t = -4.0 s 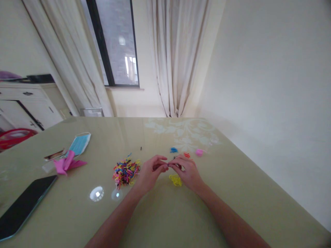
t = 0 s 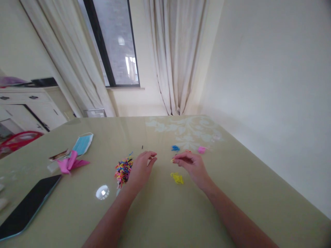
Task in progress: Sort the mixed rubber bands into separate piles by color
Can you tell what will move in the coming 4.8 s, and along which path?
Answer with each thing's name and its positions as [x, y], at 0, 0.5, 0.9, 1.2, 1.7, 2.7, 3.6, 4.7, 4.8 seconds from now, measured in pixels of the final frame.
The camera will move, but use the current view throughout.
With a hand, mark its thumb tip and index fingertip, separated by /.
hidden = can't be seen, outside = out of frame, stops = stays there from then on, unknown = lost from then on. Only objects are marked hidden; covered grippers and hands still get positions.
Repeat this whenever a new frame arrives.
yellow rubber band: [173, 161] [186, 164] [180, 174] [175, 177] hidden hidden hidden hidden hidden
yellow rubber band: hidden hidden hidden hidden [151, 159] [180, 168] [176, 174] hidden hidden
left hand: [155, 159]/[157, 156] [142, 162]/[143, 165] [143, 161]/[144, 163] [145, 158]/[147, 160] [152, 154]/[152, 156] [152, 159]/[154, 157] [158, 157]/[160, 157] [143, 161]/[144, 160] [143, 160]/[145, 161]
right hand: [174, 160]/[174, 159] [187, 167]/[190, 165] [182, 173]/[182, 174] [178, 175]/[174, 177] [170, 170]/[170, 169] [186, 167]/[183, 166] [178, 173]/[175, 176] [197, 157]/[197, 162] [197, 160]/[197, 163]

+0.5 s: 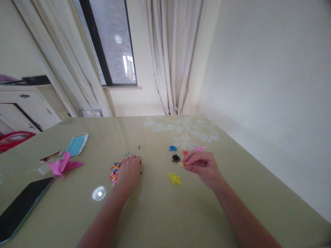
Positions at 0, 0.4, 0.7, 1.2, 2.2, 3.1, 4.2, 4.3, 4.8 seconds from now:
yellow rubber band: [183, 165] [177, 174] [173, 177] hidden hidden hidden hidden hidden hidden
yellow rubber band: hidden hidden hidden [147, 160] [177, 168] [174, 175] hidden hidden hidden
yellow rubber band: hidden hidden hidden hidden hidden hidden [191, 161] [192, 162] [176, 176]
left hand: [139, 162]/[140, 166] [140, 161]/[141, 164] [142, 158]/[144, 160] [149, 155]/[148, 156] [149, 160]/[151, 157] [155, 157]/[157, 157] [140, 162]/[141, 160] [139, 161]/[142, 162] [140, 158]/[143, 157]
right hand: [184, 168]/[187, 165] [179, 174]/[179, 174] [175, 175]/[172, 178] [167, 171]/[167, 169] [183, 168]/[180, 167] [175, 173]/[173, 176] [194, 157]/[194, 162] [194, 160]/[194, 163] [176, 173]/[179, 174]

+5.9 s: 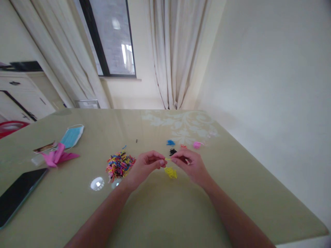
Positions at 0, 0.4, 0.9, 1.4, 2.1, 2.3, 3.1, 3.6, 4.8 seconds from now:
yellow rubber band: [168, 159] [191, 149] [178, 156] [170, 171] hidden hidden hidden hidden hidden
red rubber band: hidden hidden hidden hidden [159, 156] [166, 161] [193, 142] [194, 142] [184, 147]
left hand: [166, 161]/[165, 161] [138, 155]/[138, 154] [135, 154]/[135, 158] [137, 149]/[137, 151] [158, 153]/[158, 153] [166, 158]/[165, 159] [140, 158]/[138, 158] [135, 157]/[139, 157] [137, 152]/[138, 154]
right hand: [173, 158]/[172, 160] [196, 147]/[195, 149] [181, 155]/[182, 157] [169, 170]/[171, 171] [167, 164]/[167, 157] [168, 163]/[168, 162] [194, 147]/[196, 146] [194, 147]/[196, 146] [186, 146]/[184, 148]

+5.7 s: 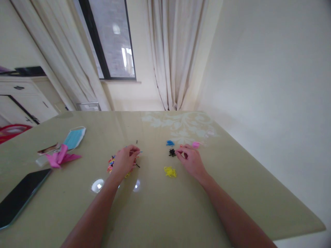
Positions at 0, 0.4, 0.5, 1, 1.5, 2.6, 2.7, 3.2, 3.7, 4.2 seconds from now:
blue rubber band: [141, 152] [161, 156] [164, 158] [174, 160] [174, 139] hidden hidden hidden hidden hidden
pink rubber band: hidden hidden hidden hidden hidden [160, 156] [162, 157] [169, 156] [186, 146] [189, 158]
left hand: [138, 151]/[139, 153] [158, 155]/[158, 156] [162, 158]/[162, 158] [147, 156]/[148, 153] [140, 155]/[143, 157] [160, 157]/[159, 156] [161, 158]/[160, 157] [157, 155]/[159, 155] [137, 156]/[138, 159] [142, 151]/[146, 151]
right hand: [176, 151]/[175, 154] [167, 158]/[166, 158] [167, 159]/[166, 160] [182, 159]/[179, 159] [177, 140]/[177, 142] [162, 157]/[162, 156] [163, 158]/[163, 157] [176, 157]/[173, 157] [187, 147]/[187, 149] [188, 157]/[189, 158]

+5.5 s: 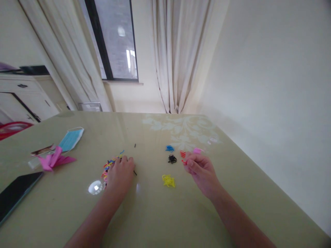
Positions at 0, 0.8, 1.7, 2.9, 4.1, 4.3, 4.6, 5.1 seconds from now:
black rubber band: hidden hidden [165, 170] [175, 157] hidden hidden hidden hidden
yellow rubber band: hidden hidden hidden hidden [180, 167] [183, 170] [169, 175] hidden
left hand: [130, 164]/[130, 166] [135, 155]/[137, 155] [159, 162]/[161, 165] [132, 153]/[134, 156] [136, 163]/[137, 163] [134, 162]/[136, 165] [133, 160]/[136, 163] [152, 160]/[152, 156]
right hand: [187, 160]/[185, 166] [188, 154]/[187, 157] [169, 170]/[168, 171] [177, 158]/[174, 157] [183, 163]/[180, 165] [186, 166]/[183, 165] [170, 171]/[169, 172] [169, 174]/[169, 174]

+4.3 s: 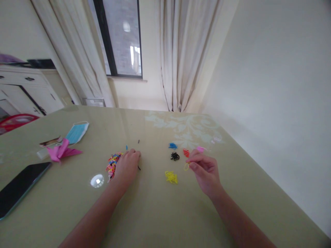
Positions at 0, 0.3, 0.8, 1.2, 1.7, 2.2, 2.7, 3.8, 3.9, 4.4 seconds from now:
yellow rubber band: [187, 167] [171, 171] hidden hidden hidden hidden hidden hidden hidden hidden
blue rubber band: hidden hidden [156, 154] [168, 167] [179, 161] [177, 147] [176, 145] hidden hidden hidden
blue rubber band: [127, 147] [127, 147] [127, 147] [127, 147] hidden hidden hidden [167, 164] [167, 164] [173, 163]
left hand: [137, 157]/[139, 160] [136, 156]/[139, 159] [156, 156]/[155, 152] [167, 169]/[167, 166] [144, 150]/[146, 149] [130, 149]/[131, 151] [132, 145]/[136, 144] [167, 165]/[165, 162] [166, 165]/[165, 160] [135, 160]/[140, 162]
right hand: [190, 163]/[187, 162] [173, 167]/[172, 169] [171, 171]/[171, 171] [170, 167]/[168, 166] [182, 162]/[181, 161] [179, 147]/[179, 148] [178, 145]/[176, 145] [168, 163]/[168, 166] [169, 164]/[169, 165] [179, 164]/[176, 162]

